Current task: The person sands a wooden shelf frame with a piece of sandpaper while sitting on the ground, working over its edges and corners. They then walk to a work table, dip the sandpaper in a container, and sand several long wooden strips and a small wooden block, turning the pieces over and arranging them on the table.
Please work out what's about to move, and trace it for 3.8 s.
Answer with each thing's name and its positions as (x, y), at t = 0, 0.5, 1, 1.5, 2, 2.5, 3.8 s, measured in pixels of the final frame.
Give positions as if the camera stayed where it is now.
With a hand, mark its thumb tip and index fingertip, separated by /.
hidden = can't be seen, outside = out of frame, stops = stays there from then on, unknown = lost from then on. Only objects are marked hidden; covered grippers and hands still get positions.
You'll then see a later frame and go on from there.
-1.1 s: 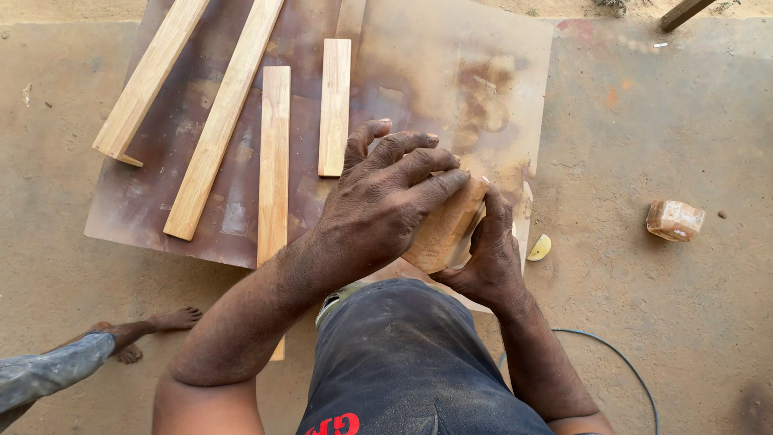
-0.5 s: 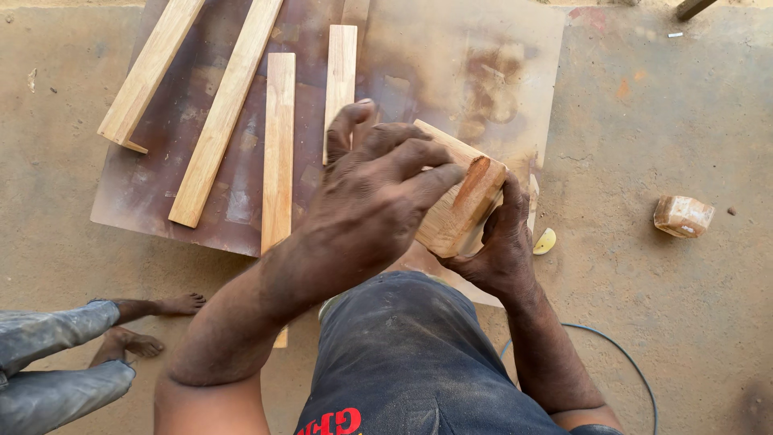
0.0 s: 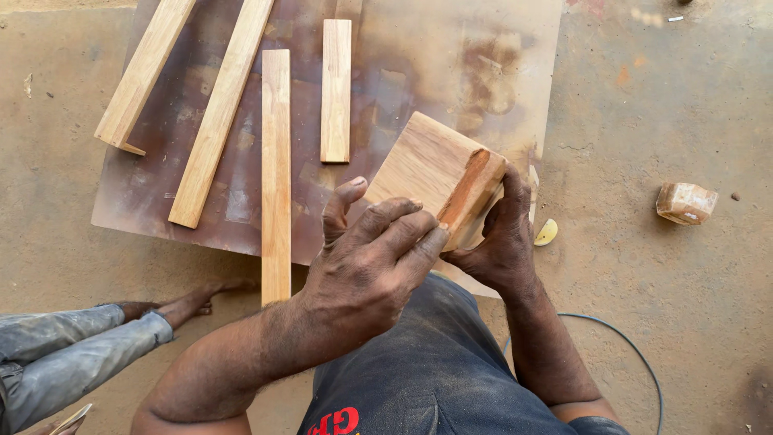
long wooden frame piece with square end block: (437, 179) (537, 110) (532, 118) (477, 108) (473, 93) (457, 135) (428, 131)
pale yellow sandpaper piece: hidden hidden hidden hidden hidden (423, 180) (347, 306)
left hand: (412, 254)/(436, 229) (450, 223)/(472, 191) (478, 209)/(495, 175) (412, 202)/(449, 173) (313, 218)/(301, 197) (288, 352)/(274, 346) outside
right hand: (425, 251)/(498, 162) (488, 186)/(597, 127) (484, 194)/(595, 141) (436, 171)/(548, 129) (458, 172)/(532, 61) (389, 229)/(349, 209) (303, 283)/(316, 286)

